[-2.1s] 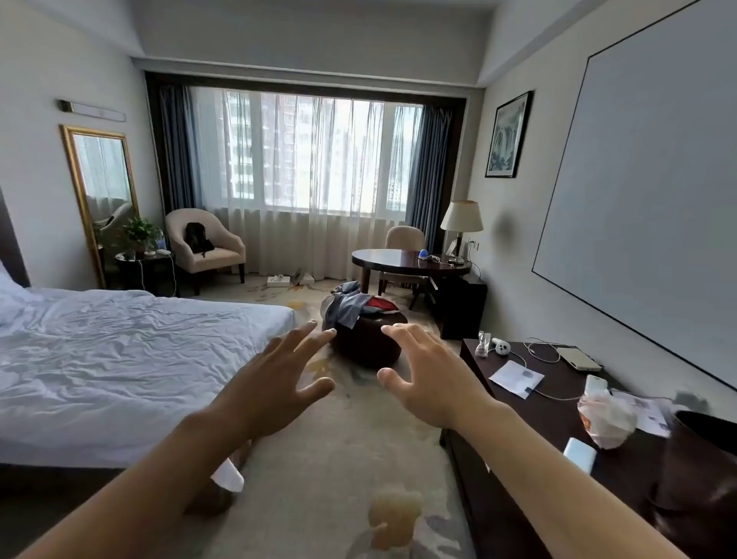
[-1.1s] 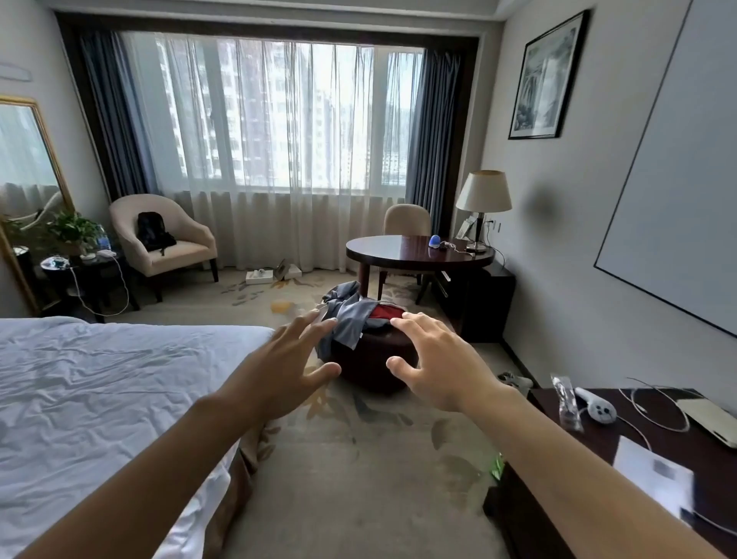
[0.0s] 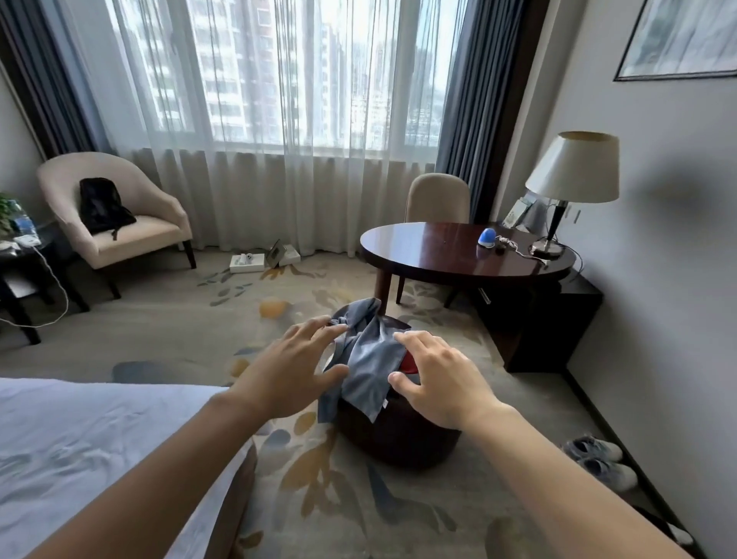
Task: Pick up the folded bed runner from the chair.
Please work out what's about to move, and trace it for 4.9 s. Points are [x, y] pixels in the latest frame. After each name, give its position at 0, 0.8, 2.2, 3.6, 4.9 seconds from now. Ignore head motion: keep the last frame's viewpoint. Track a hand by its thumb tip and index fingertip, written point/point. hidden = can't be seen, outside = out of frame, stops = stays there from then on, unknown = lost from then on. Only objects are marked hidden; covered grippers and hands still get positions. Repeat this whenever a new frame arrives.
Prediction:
blue-gray bed runner with beige backing: [365, 360] [365, 360] [371, 343] [362, 326] [256, 266]
left hand: [346, 367]/[345, 321] [346, 249]/[348, 234] [378, 333]/[371, 336] [366, 328]/[369, 327] [243, 265]/[254, 258]
right hand: [390, 373]/[395, 332] [369, 261]/[373, 247] [391, 334]/[405, 336] [363, 320]/[367, 325] [258, 270]/[250, 263]

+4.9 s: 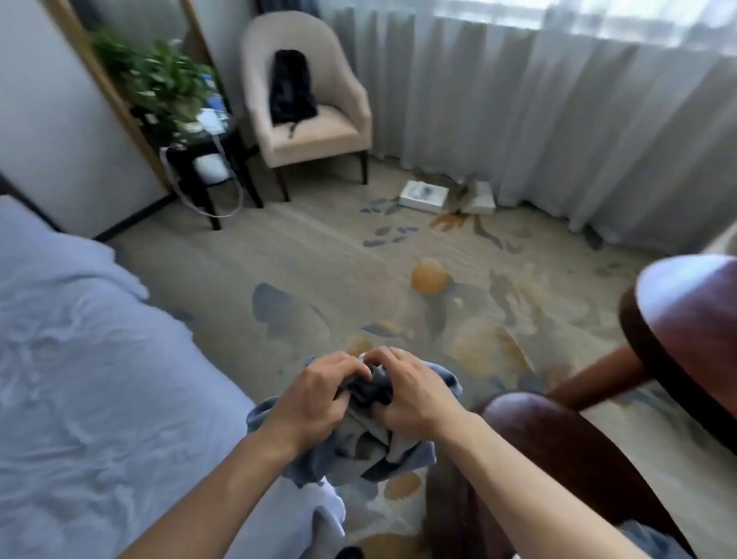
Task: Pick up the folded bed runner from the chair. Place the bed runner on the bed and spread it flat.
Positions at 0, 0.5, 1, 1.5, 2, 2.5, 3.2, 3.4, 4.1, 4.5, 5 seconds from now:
blue-gray bed runner with beige backing: [357, 426] outside outside outside outside outside stops
left hand: [338, 391]/[369, 377] outside outside outside outside [49, 543]/[75, 497] outside outside outside outside outside
right hand: [373, 398]/[365, 366] outside outside outside outside [118, 516]/[134, 477] outside outside outside outside outside/[637, 533]

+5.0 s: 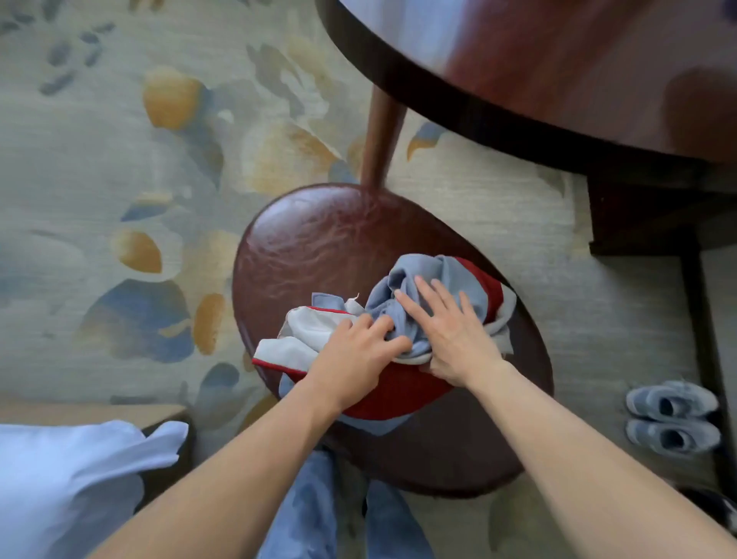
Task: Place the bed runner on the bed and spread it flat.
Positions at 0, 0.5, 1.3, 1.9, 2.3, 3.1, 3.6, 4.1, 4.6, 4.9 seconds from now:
blue, red and beige striped bed runner: [391, 343] [286, 326] outside hidden hidden hidden hidden hidden hidden hidden
left hand: [372, 355]/[399, 346] [198, 346]/[238, 315] unknown
right hand: [429, 358]/[402, 293] [303, 308]/[276, 280] unknown

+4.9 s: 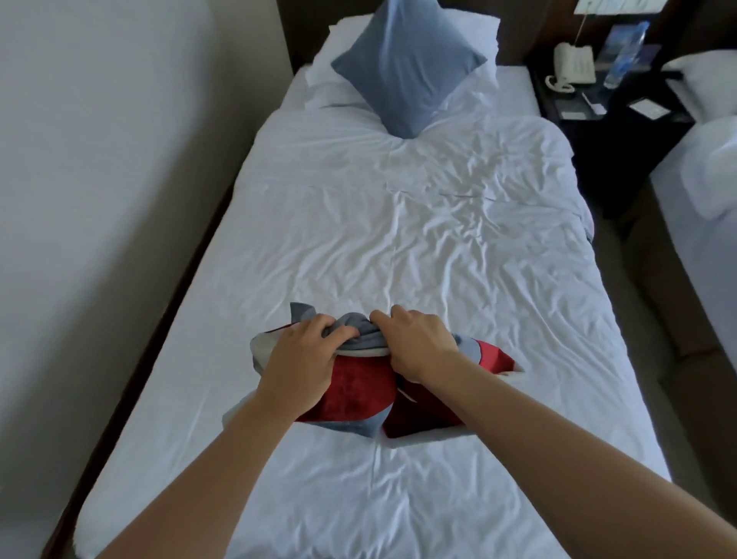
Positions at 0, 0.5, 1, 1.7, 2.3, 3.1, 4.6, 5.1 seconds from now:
blue, red and beige striped bed runner: [374, 378] [380, 371] [364, 356] [367, 364] [355, 357] [323, 351] [286, 354] [250, 352]
left hand: [330, 348]/[351, 332] [346, 363]/[365, 351] [343, 346]/[348, 325] [288, 338]/[291, 333] [301, 323]/[303, 310] [270, 308]/[271, 307] [192, 337]/[192, 339] [185, 318]/[185, 317]
right hand: [394, 340]/[377, 318] [395, 382]/[389, 347] [363, 356]/[373, 324] [324, 316]/[329, 309] [322, 320]/[311, 303] [285, 297]/[277, 296] [239, 294]/[242, 291] [214, 296]/[209, 282]

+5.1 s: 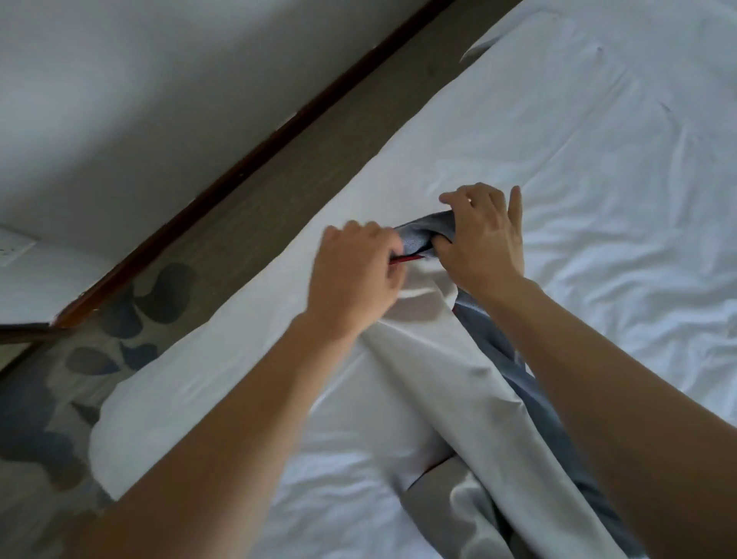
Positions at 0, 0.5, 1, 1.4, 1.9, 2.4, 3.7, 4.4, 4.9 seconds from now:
blue, red and beige striped bed runner: [472, 409] [453, 387] [416, 369] [381, 326] [406, 320] [364, 323] [474, 434] [516, 492] [541, 512]
left hand: [397, 258]/[393, 251] [314, 256]/[320, 257] [287, 268]/[302, 262] [202, 242]/[216, 252] [310, 253]/[299, 239] [274, 233]/[266, 224] [561, 398]/[555, 385] [633, 522]/[660, 490] [617, 500]/[609, 491]
right hand: [445, 234]/[449, 199] [448, 232]/[445, 224] [360, 255]/[362, 247] [327, 179]/[327, 180] [387, 197]/[397, 188] [327, 177]/[326, 163] [609, 417]/[611, 406] [656, 527]/[667, 556] outside/[634, 558]

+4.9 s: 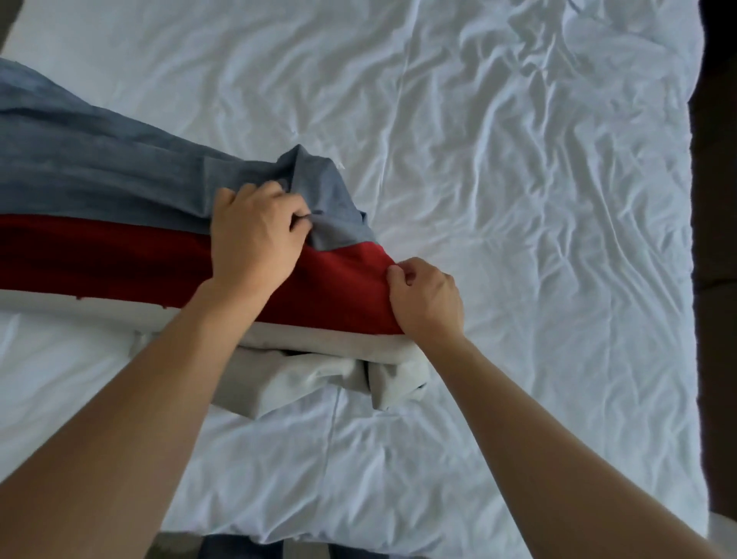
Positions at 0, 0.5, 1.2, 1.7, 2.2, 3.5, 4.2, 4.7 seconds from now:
blue, red and beige striped bed runner: [259, 271] [235, 263] [167, 265] [146, 258] [158, 251] [276, 272] [270, 277] [246, 283]
left hand: [306, 217]/[301, 215] [313, 240]/[323, 232] [245, 252]/[261, 218] [240, 234]/[241, 235] [271, 282]/[265, 285] [396, 267]/[390, 238] [438, 292]/[438, 278] [389, 257]/[387, 266]
right hand: [398, 267]/[393, 271] [372, 243]/[362, 258] [290, 262]/[285, 259] [295, 268]/[317, 255] [280, 323]/[281, 323] [503, 258]/[502, 255] [472, 278]/[471, 282] [414, 297]/[412, 264]

